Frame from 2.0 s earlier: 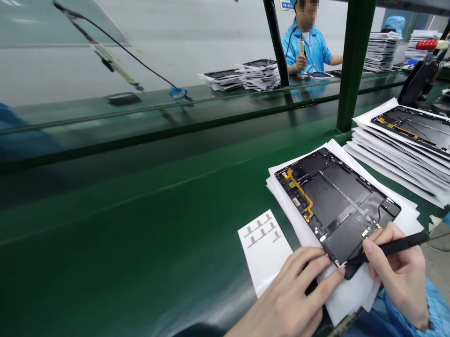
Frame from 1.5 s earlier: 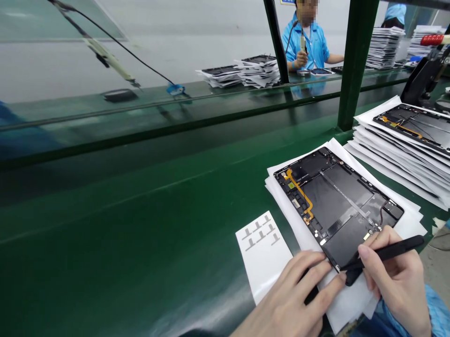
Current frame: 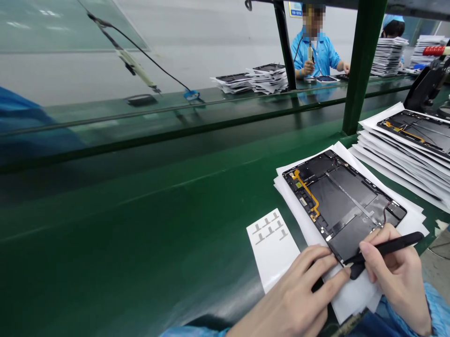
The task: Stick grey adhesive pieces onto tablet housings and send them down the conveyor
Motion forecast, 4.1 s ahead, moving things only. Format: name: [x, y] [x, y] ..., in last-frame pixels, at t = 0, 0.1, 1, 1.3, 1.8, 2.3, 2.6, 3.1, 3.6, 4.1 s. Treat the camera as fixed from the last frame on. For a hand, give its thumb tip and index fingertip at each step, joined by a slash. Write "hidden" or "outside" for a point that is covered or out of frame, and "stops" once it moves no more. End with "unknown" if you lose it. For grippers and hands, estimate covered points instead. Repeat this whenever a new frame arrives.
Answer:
black tweezers: [388, 247] [387, 249] [390, 249] [390, 247] [389, 246] [393, 259] [392, 254] [386, 241] [376, 241] [388, 236]
left hand: [315, 291]/[353, 280] [317, 293]/[354, 282] [312, 284]/[346, 269] [314, 281]/[347, 269] [315, 279]/[346, 271] [313, 279]/[347, 270] [314, 279]/[347, 271] [312, 287]/[351, 275] [312, 285]/[350, 272] [310, 286]/[349, 270]
right hand: [361, 240]/[366, 263] [361, 242]/[368, 265] [369, 242]/[374, 266] [368, 241]/[373, 264] [368, 240]/[374, 262] [369, 255]/[367, 265] [371, 250]/[371, 265] [376, 252]/[369, 254] [362, 248]/[361, 256] [380, 237]/[378, 242]

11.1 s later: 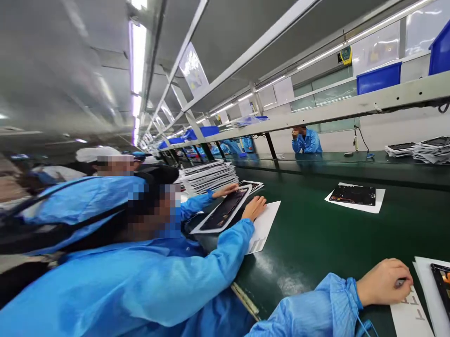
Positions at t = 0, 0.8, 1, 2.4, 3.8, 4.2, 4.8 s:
left hand: [410, 286]/[414, 289] [414, 313]/[419, 302] [408, 308]/[424, 304] [405, 311]/[426, 326] stops

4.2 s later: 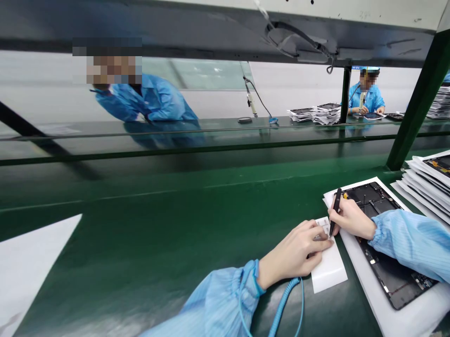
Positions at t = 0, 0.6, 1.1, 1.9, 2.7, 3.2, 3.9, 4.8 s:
black tweezers: [335, 213] [334, 213] [333, 215] [441, 281] [440, 284] [441, 289] [433, 283] [433, 284]
grey adhesive piece: hidden hidden [332, 240] [394, 287] [393, 288] stops
left hand: [317, 249]/[334, 248] [317, 249]/[334, 248] [319, 248]/[337, 250] [379, 300]/[392, 303] [376, 301]/[392, 300] [380, 303]/[396, 297] [375, 306]/[395, 301] [374, 305]/[395, 302]
right hand: [328, 211]/[332, 213] [327, 212]/[331, 214] [322, 211]/[330, 213] [417, 264]/[426, 284] [415, 267]/[424, 293] [415, 272]/[421, 293] [408, 268]/[415, 291] [408, 269]/[415, 292]

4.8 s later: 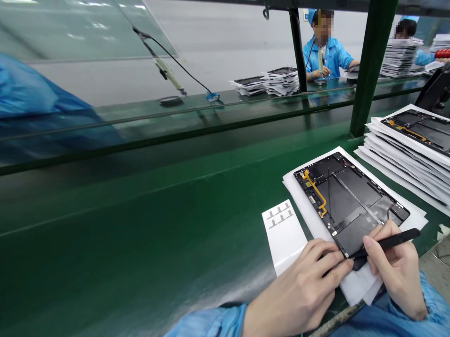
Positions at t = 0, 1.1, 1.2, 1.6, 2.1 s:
black tweezers: [387, 243] [392, 251] [392, 250] [388, 249] [378, 234]
left hand: [334, 279]/[354, 268] [329, 272]/[351, 260] [330, 272]/[351, 260] [329, 274]/[350, 260] [328, 279]/[349, 265]
right hand: [365, 236]/[372, 255] [366, 245]/[372, 261] [368, 245]/[372, 259] [366, 246]/[371, 262] [361, 241]/[362, 245]

